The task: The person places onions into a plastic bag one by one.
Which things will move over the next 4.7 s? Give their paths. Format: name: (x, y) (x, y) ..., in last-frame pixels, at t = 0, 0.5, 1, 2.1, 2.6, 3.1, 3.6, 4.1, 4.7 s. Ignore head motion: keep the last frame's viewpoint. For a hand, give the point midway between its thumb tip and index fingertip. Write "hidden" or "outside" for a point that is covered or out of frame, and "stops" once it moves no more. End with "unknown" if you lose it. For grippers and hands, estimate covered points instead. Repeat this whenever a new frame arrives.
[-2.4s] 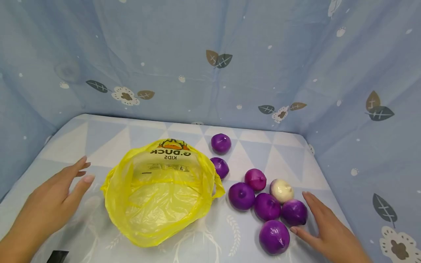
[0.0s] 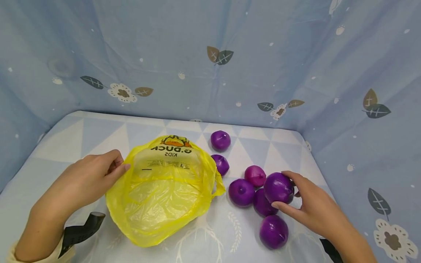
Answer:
purple onion: (279, 189) (242, 176) (192, 175) (147, 165) (147, 163) (145, 165) (143, 164) stops
left hand: (122, 172) (123, 169) (124, 171) (124, 171) (125, 172) (124, 171) (119, 169) (118, 167) (116, 166)
right hand: (276, 190) (239, 178) (189, 175) (146, 166) (146, 167) (144, 168) (145, 164) (159, 170) (212, 172)

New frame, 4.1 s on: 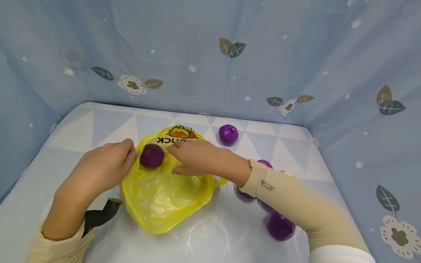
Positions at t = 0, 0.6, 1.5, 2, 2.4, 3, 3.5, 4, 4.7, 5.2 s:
white onion: (289, 174) (289, 174) (289, 174) (289, 174) (291, 181) (292, 179) (295, 174) (278, 158) (229, 151) (203, 160)
left hand: (131, 158) (129, 157) (131, 156) (127, 153) (128, 150) (134, 153) (136, 153) (135, 154) stops
right hand: (169, 163) (224, 165) (293, 180) (291, 180) (290, 183) (288, 183) (292, 179) (273, 164) (225, 158) (201, 164)

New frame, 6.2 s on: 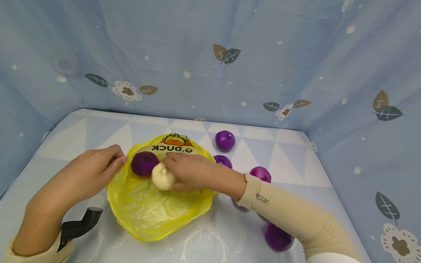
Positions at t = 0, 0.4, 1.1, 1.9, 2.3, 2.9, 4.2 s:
white onion: (164, 176) (170, 166) (171, 162) (169, 162) (170, 162) (171, 158) (171, 158)
purple onion: (241, 205) (241, 205) (241, 205) (241, 205) (241, 205) (241, 205) (246, 192)
right hand: (165, 175) (172, 166) (172, 162) (171, 163) (173, 164) (190, 164) (241, 193)

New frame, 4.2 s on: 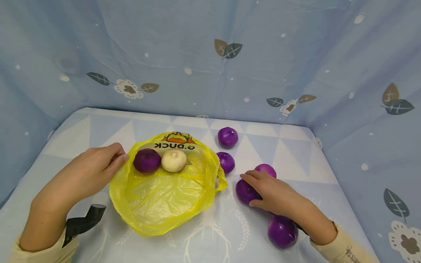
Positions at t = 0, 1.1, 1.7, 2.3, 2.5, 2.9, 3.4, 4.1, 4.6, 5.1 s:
purple onion: (248, 191) (247, 188) (241, 176) (201, 160) (185, 165) (172, 170) (181, 169) (192, 163) (191, 158) (192, 158)
right hand: (243, 191) (244, 190) (236, 178) (197, 164) (182, 169) (170, 174) (178, 173) (188, 166) (187, 157) (185, 151)

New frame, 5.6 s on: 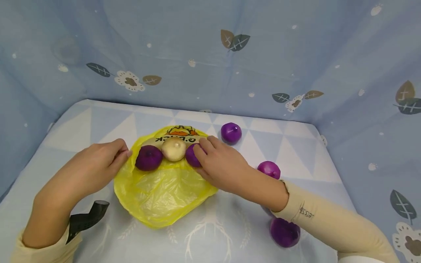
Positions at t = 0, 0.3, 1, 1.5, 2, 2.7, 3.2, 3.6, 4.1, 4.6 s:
purple onion: (271, 205) (271, 205) (271, 205) (271, 205) (271, 205) (276, 201) (276, 202) (272, 197) (255, 191) (232, 178)
right hand: (196, 160) (221, 173) (262, 197) (276, 202) (276, 198) (274, 199) (273, 199) (271, 195) (256, 190) (235, 178)

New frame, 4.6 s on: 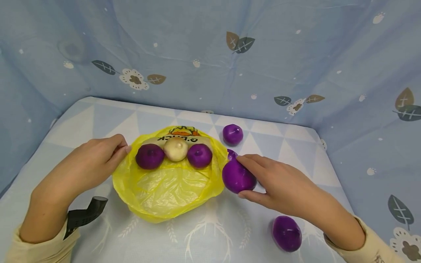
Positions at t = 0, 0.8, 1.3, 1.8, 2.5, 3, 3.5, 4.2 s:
purple onion: (239, 176) (180, 167) (150, 175) (143, 181) stops
right hand: (237, 178) (177, 167) (147, 175) (142, 181) (144, 180) (157, 175) (208, 179) (269, 207)

